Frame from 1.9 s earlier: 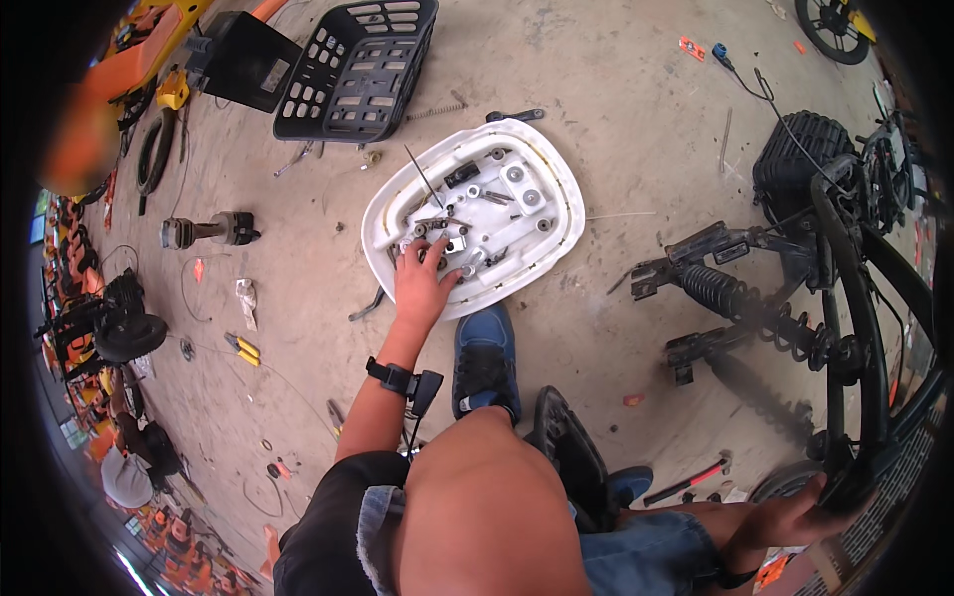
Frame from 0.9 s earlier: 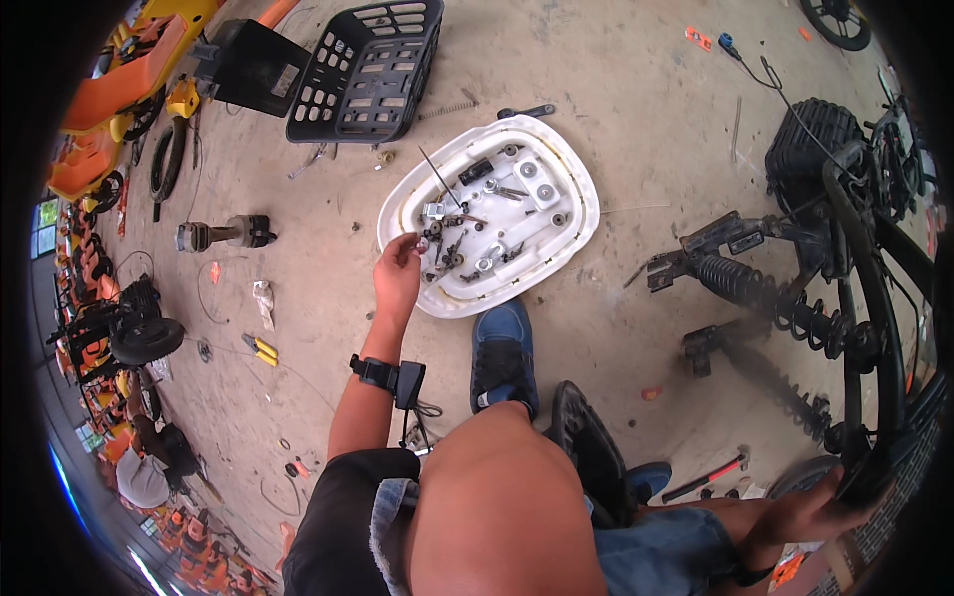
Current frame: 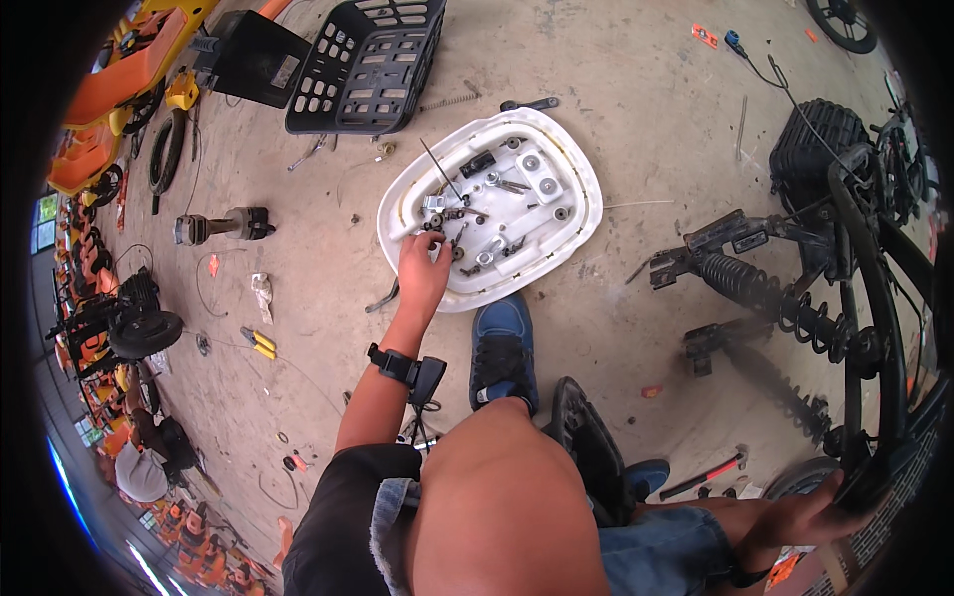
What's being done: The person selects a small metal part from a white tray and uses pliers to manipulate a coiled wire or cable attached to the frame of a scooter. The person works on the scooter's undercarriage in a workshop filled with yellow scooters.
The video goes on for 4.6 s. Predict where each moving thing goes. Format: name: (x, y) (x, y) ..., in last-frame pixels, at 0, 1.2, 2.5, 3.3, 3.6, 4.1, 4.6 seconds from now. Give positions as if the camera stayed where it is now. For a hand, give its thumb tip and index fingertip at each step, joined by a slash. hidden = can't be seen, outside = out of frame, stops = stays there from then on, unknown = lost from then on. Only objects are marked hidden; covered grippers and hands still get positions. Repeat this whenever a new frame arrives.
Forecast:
silver metal latch piece: (490, 252) (490, 252) (490, 252) (490, 252) (490, 252) (487, 255) (475, 198)
left hand: (446, 250)/(440, 240) (448, 249)/(440, 250) (454, 248)/(456, 242) (435, 246)/(429, 236) (470, 268)/(465, 255) (488, 264)/(476, 257) (464, 208)/(461, 201)

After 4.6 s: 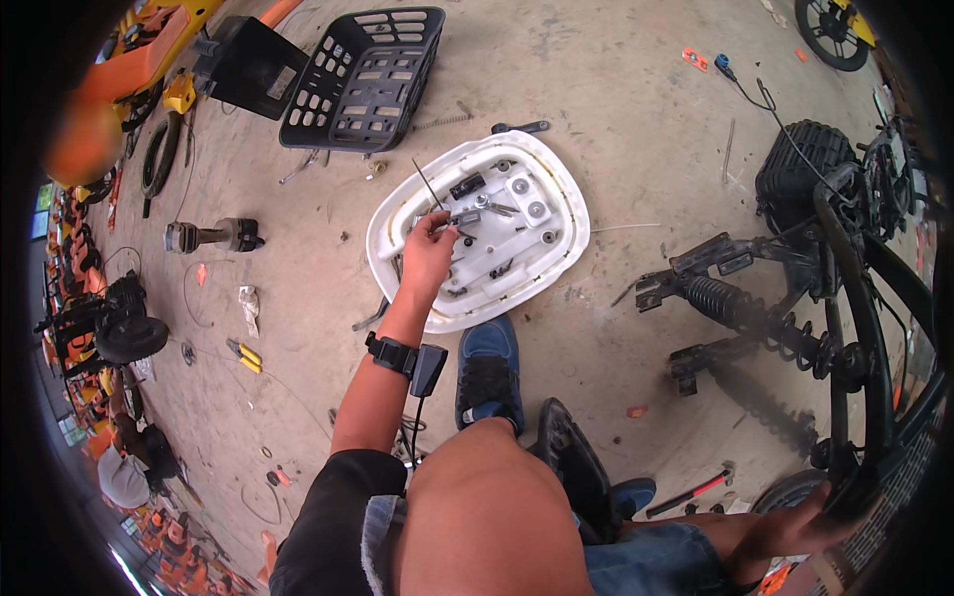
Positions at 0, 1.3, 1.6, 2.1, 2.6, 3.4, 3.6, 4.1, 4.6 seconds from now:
left hand: (452, 230)/(449, 221) (458, 302)/(465, 295) (455, 287)/(457, 277) (445, 265)/(437, 260) (466, 283)/(450, 289) (529, 277)/(506, 266) (527, 284)/(494, 270) (446, 244)/(439, 250) (505, 263)/(515, 259)

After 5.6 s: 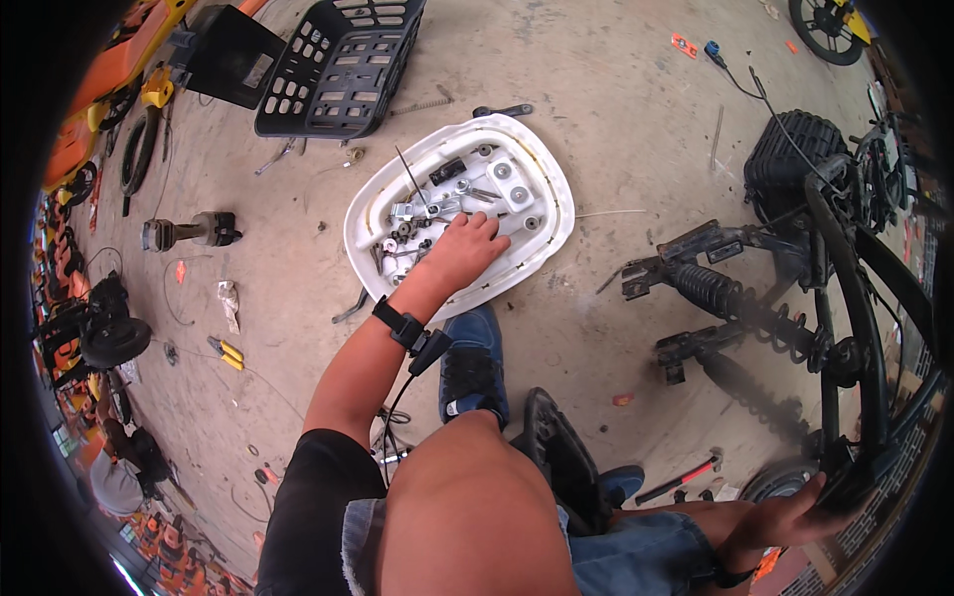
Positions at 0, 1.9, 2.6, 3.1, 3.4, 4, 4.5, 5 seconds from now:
short thin steel cable: (411, 176) (377, 185) hidden hidden hidden hidden hidden hidden
left hand: (488, 250)/(497, 246) (395, 195)/(399, 201) (249, 447)/(258, 383) unknown
right hand: (830, 467)/(867, 481) (830, 469)/(871, 478) (807, 467)/(871, 466) (836, 451)/(881, 440) (855, 491)/(879, 438) (841, 520)/(850, 489) (822, 508)/(836, 497) (817, 516)/(814, 496)

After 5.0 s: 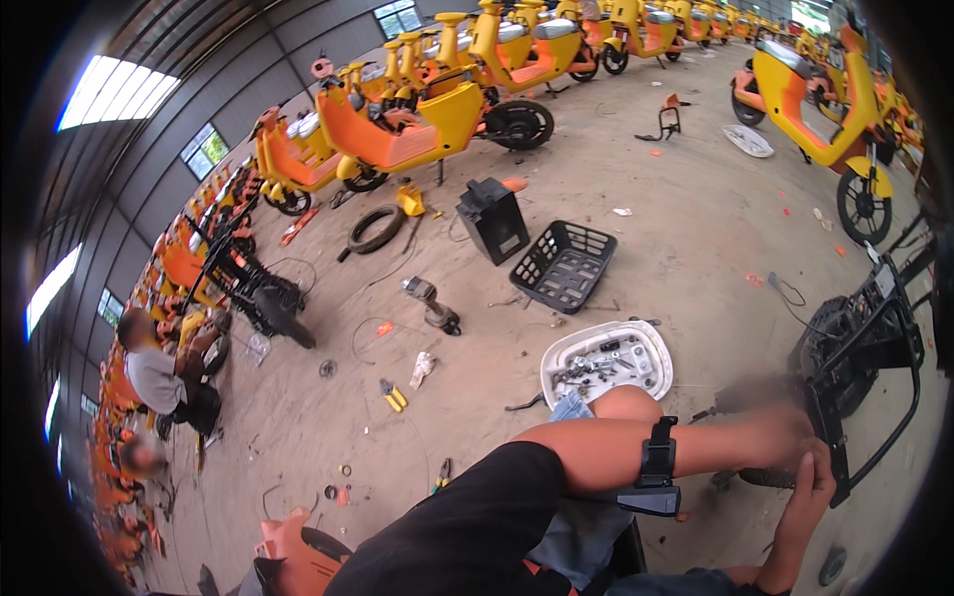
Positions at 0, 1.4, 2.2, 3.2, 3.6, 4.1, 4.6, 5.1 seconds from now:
left hand: (799, 448)/(806, 443) (785, 452)/(791, 455) (798, 452)/(800, 454) (811, 462)/(808, 471) (797, 445)/(795, 449) (796, 447)/(794, 454) (797, 448)/(797, 451) (803, 414)/(800, 422)
right hand: (809, 457)/(801, 447) (810, 451)/(809, 443) (831, 452)/(820, 443) (845, 466)/(827, 456) (826, 449)/(821, 437) (813, 454)/(819, 437) stops

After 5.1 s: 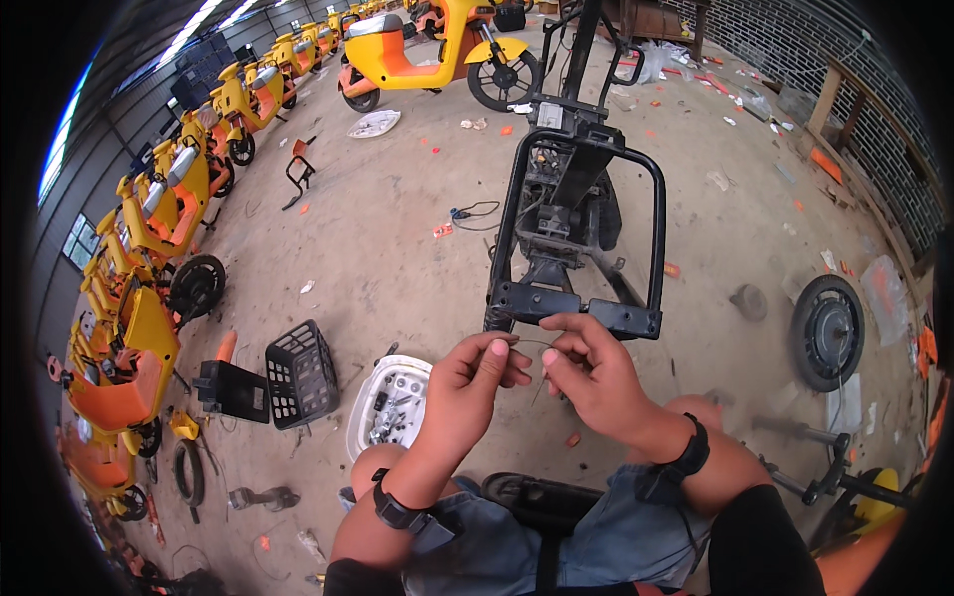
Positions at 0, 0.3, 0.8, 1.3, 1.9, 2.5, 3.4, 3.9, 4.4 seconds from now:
short thin steel cable: (529, 341) (510, 362) (509, 371) (510, 355) (507, 354) (528, 377) (549, 360) hidden hidden
left hand: (500, 341)/(516, 341) (481, 337)/(496, 349) (470, 327)/(492, 322) (514, 368)/(515, 337) (504, 362)/(509, 351) (528, 384)/(530, 373) (515, 366)/(517, 353) (582, 385)/(564, 380) (447, 360)/(442, 318)
right hand: (549, 356)/(544, 329) (534, 375)/(528, 366) (529, 385)/(518, 373) (537, 371)/(538, 332) (551, 354)/(548, 333) (546, 358)/(540, 370) (559, 344)/(547, 372) (621, 331)/(614, 344) (575, 300)/(582, 266)

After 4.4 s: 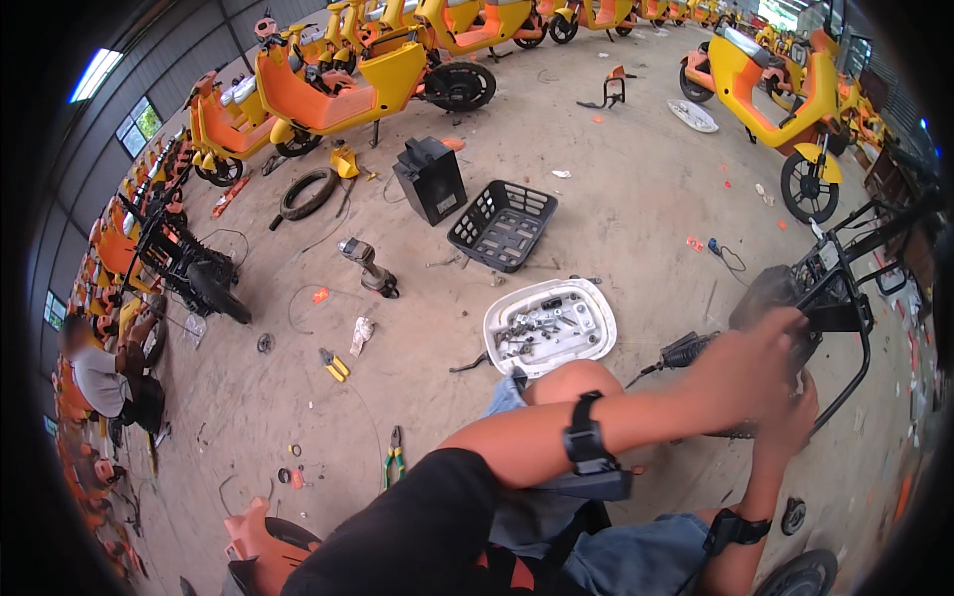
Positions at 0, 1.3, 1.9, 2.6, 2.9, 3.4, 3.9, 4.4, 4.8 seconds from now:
green and yellow pliers: (395, 457) (395, 457) (395, 457) (395, 457) (394, 441) (520, 286) (735, 387) (684, 400) (695, 410)
black brake lever: (468, 364) (468, 364) (472, 357) (457, 379) stops
small brass-colored coiled part: (496, 280) (496, 280) (496, 280) (496, 280) (496, 280) (496, 280) (496, 280) (496, 280) (472, 302)
left hand: (777, 348)/(789, 325) (446, 390)/(449, 386) (459, 386)/(453, 381) (382, 478)/(364, 475) (408, 481)/(382, 476) (533, 316)/(530, 309) (561, 299)/(560, 310) (475, 295)/(474, 289) (474, 290)/(474, 294)
right hand: (788, 387)/(805, 372) (782, 385)/(805, 376) (792, 395)/(813, 392) (799, 392)/(820, 393) (785, 386)/(809, 378) (679, 341)/(694, 301) (758, 355)/(750, 345) (696, 429)/(694, 416) (700, 442)/(705, 421)

